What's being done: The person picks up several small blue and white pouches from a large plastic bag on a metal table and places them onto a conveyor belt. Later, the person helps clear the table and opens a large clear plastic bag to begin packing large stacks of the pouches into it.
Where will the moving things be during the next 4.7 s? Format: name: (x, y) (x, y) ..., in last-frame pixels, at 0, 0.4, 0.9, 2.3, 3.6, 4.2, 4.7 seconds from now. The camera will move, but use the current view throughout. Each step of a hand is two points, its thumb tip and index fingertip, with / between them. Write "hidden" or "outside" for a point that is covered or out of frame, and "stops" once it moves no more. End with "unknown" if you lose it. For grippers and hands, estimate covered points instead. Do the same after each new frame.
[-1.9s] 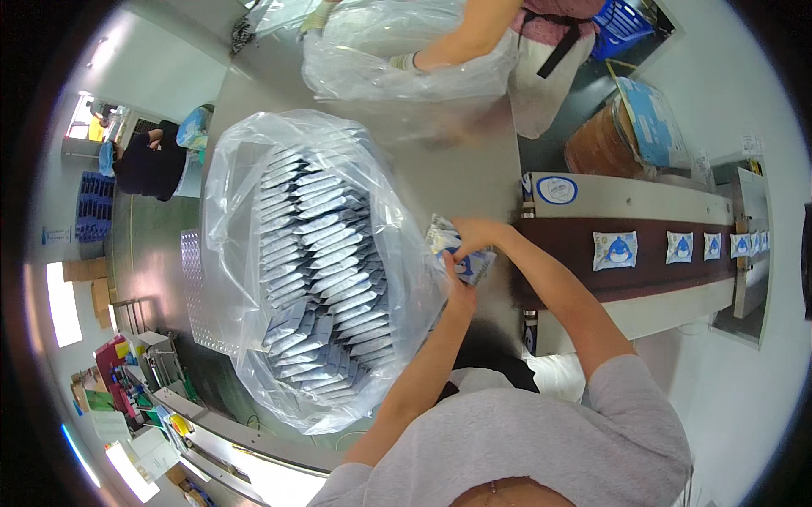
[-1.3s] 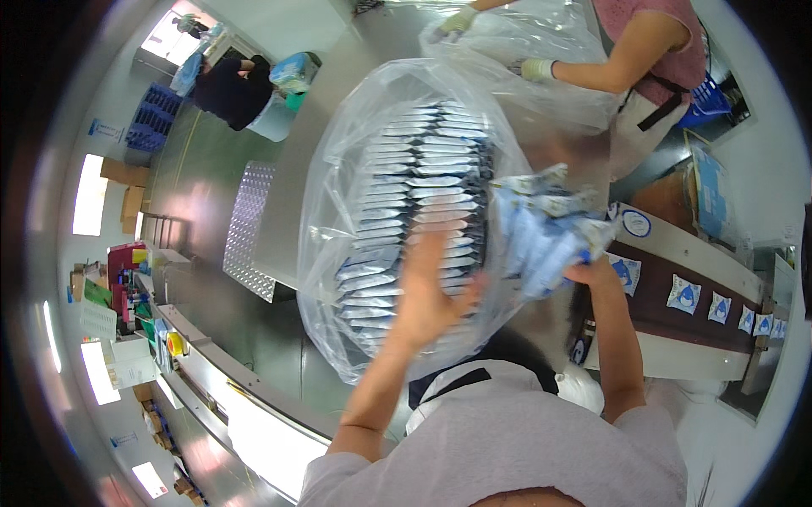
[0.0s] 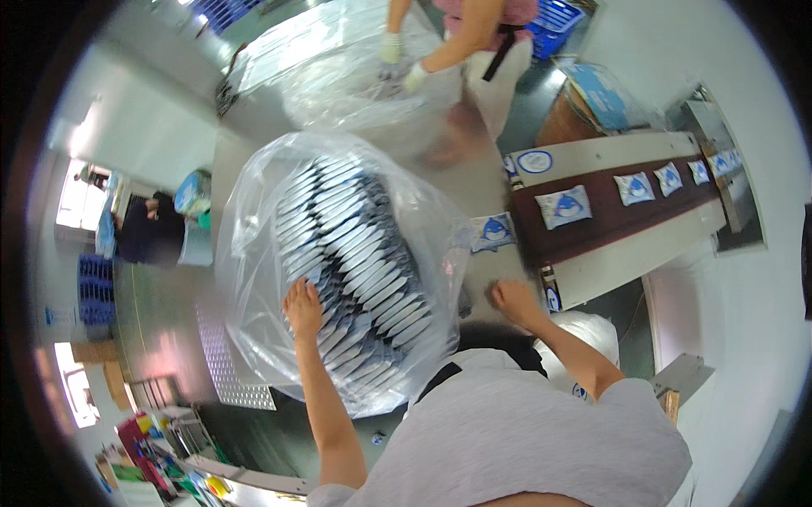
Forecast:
stack of blue and white pouches: (488, 232) (488, 232) (488, 232) (465, 223) (417, 277) (298, 278) (293, 269)
left hand: (311, 286)/(303, 278) (455, 285)/(462, 271) (512, 301)/(511, 291) (459, 232)/(461, 231) (357, 265)/(304, 238) (227, 260)/(219, 255) (343, 312)/(324, 289)
right hand: (497, 291)/(500, 289) (496, 287)/(497, 284) (620, 196)/(610, 181) (467, 241)/(467, 209) (440, 289)/(426, 262) (294, 304)/(280, 259) (409, 288)/(404, 274)

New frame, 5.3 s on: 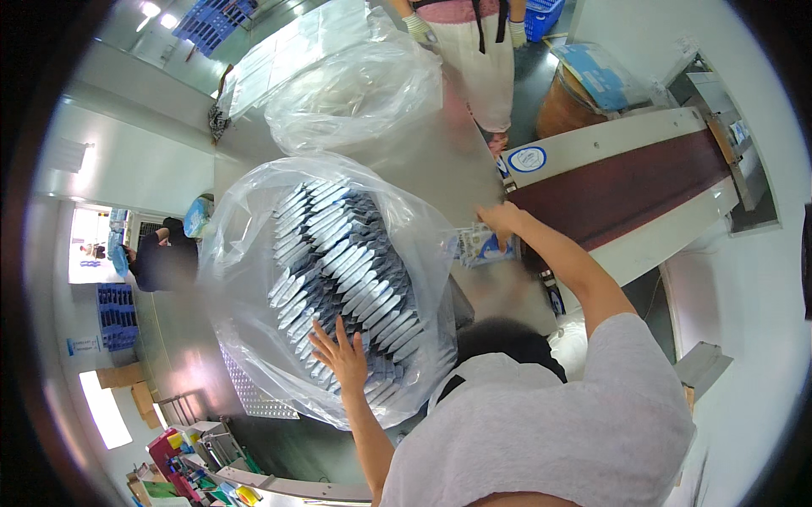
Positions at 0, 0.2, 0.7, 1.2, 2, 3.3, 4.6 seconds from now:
stack of blue and white pouches: (482, 245) (486, 253) (465, 240) (474, 240) (468, 249) (607, 197) (300, 250)
left hand: (356, 333)/(338, 317) (357, 332)/(340, 317) (355, 330)/(341, 317) (358, 333)/(343, 319) (420, 315)/(421, 295) (421, 346)/(431, 334) (228, 254)/(224, 243)
right hand: (503, 249)/(485, 220) (500, 266)/(490, 231) (472, 265)/(481, 235) (465, 253)/(480, 247) (471, 272)/(488, 228) (619, 201)/(590, 173) (292, 279)/(278, 243)

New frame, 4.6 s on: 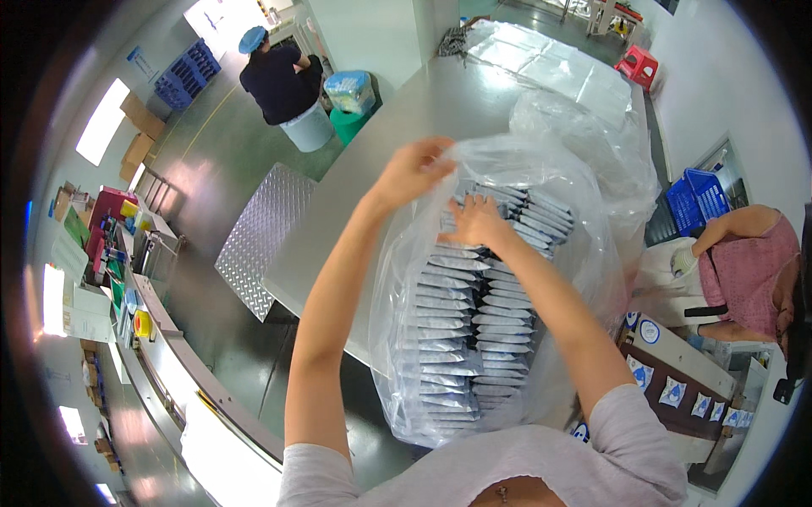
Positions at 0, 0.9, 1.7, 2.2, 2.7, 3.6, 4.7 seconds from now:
stack of blue and white pouches: (467, 226) (479, 211) (479, 211) (479, 211) (479, 211) (479, 211) hidden
stack of blue and white pouches: hidden (583, 350) (583, 350) (583, 350) (595, 356) (542, 403) (554, 255)
left hand: (449, 169)/(447, 153) (401, 371)/(404, 363) (462, 443)/(464, 431) (545, 418)/(553, 412) (568, 383)/(562, 386) (538, 429)/(547, 391) (497, 192)/(492, 191)
right hand: (439, 240)/(452, 197) (544, 406)/(549, 405) (508, 371)/(512, 355) (668, 365)/(668, 357) (624, 361)/(624, 347) (539, 419)/(566, 393) (545, 285)/(558, 246)

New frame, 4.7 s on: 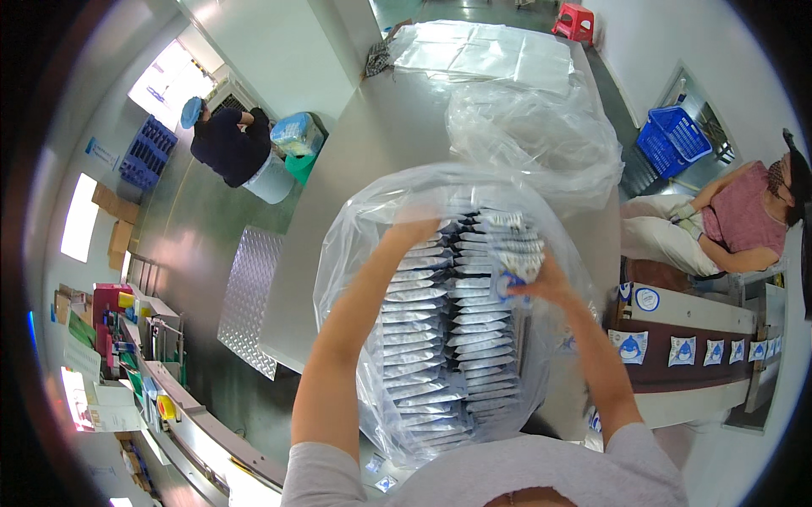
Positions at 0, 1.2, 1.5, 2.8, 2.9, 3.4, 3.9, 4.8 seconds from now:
large clear plastic bag of pouches: (447, 311) (448, 300) (448, 300) (448, 300) (448, 300) (453, 316) (452, 341) (458, 325)
stack of blue and white pouches: (515, 256) (492, 215) (491, 221) (491, 221) (491, 221) (491, 221) (491, 221) hidden
stack of blue and white pouches: hidden (600, 342) (600, 342) (554, 397) (559, 392) (488, 368) (486, 415) (493, 424)
left hand: (439, 211)/(435, 209) (368, 224)/(374, 195) (344, 400)/(352, 392) (498, 433)/(491, 412) (512, 427)/(497, 401) (518, 448)/(517, 445) (519, 464)/(516, 462) (501, 417)/(503, 402)
right hand: (510, 292)/(516, 247) (452, 195)/(467, 173) (488, 330)/(491, 315) (564, 406)/(577, 384) (563, 415)/(581, 387) (510, 404)/(510, 362) (486, 436)/(478, 394) (601, 374)/(597, 362)

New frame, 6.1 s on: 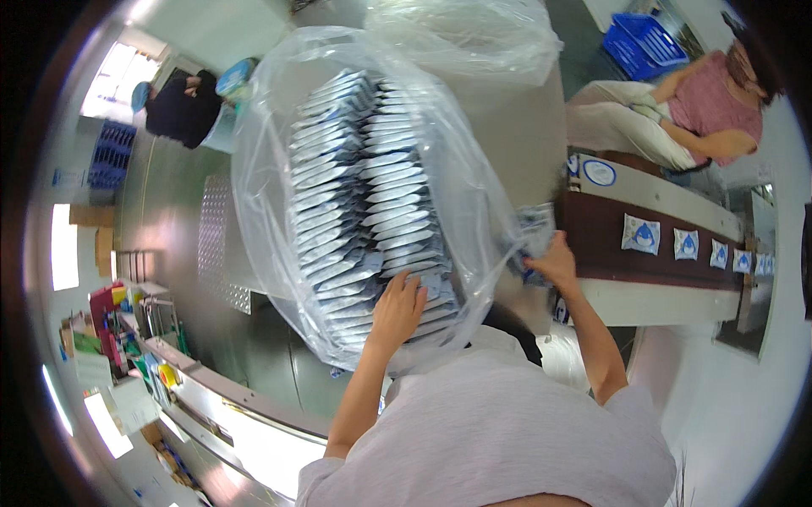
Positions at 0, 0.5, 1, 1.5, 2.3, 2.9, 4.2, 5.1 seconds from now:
stack of blue and white pouches: (533, 243) (392, 226) (412, 252) (405, 248) (405, 248) (405, 248) (405, 248) hidden
stack of blue and white pouches: hidden hidden (530, 216) (530, 216) (530, 216) (525, 222) (470, 314) (388, 225)
left hand: (423, 293)/(417, 274) (356, 250)/(357, 234) (397, 241)/(395, 228) (409, 244)/(401, 233) (405, 248)/(399, 235) (410, 250)/(402, 235) (443, 332)/(462, 310) (288, 244)/(290, 226)
right hand: (530, 262)/(552, 235) (408, 258)/(402, 204) (430, 228)/(418, 220) (506, 263)/(505, 261) (615, 226)/(616, 207) (533, 233)/(523, 202) (591, 227)/(599, 204) (381, 247)/(365, 193)

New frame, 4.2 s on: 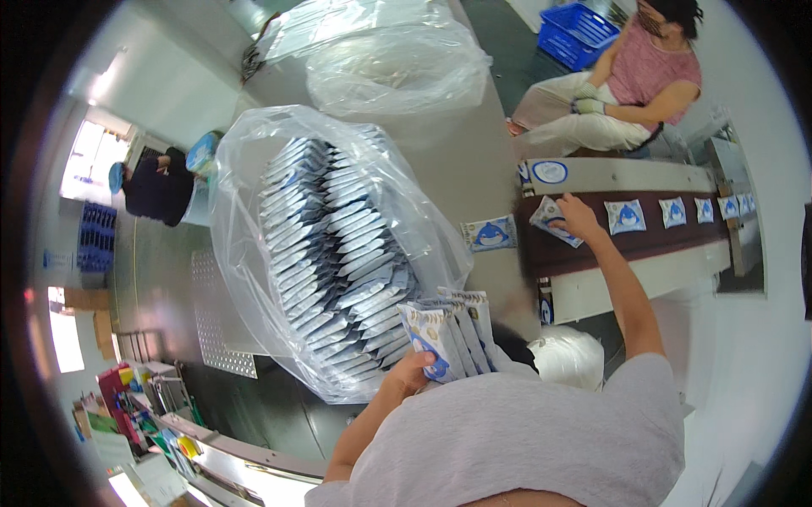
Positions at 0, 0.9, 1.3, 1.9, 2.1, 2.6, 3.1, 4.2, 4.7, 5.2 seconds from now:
stack of blue and white pouches: (450, 336) (360, 271) (365, 265) (365, 265) (365, 265) (365, 265) (365, 265) hidden hidden hidden
stack of blue and white pouches: hidden (493, 231) (493, 231) (493, 231) (493, 231) (514, 220) (493, 276) (330, 208) (340, 215) (359, 219)
left hand: (427, 357)/(444, 334) (271, 303)/(269, 287) (362, 247)/(349, 235) (359, 262)/(341, 244) (359, 263)/(339, 245) (361, 265)/(339, 247) (364, 264)/(342, 246) (371, 259)/(349, 244) (341, 205)/(328, 190) (348, 214)/(336, 199)
right hand: (553, 226)/(556, 202) (358, 293)/(332, 247) (452, 238)/(454, 234) (499, 269)/(500, 265) (593, 199)/(585, 189) (544, 223)/(533, 209) (499, 288)/(490, 255) (351, 220)/(334, 189) (360, 190)/(346, 191) (491, 240)/(491, 237)

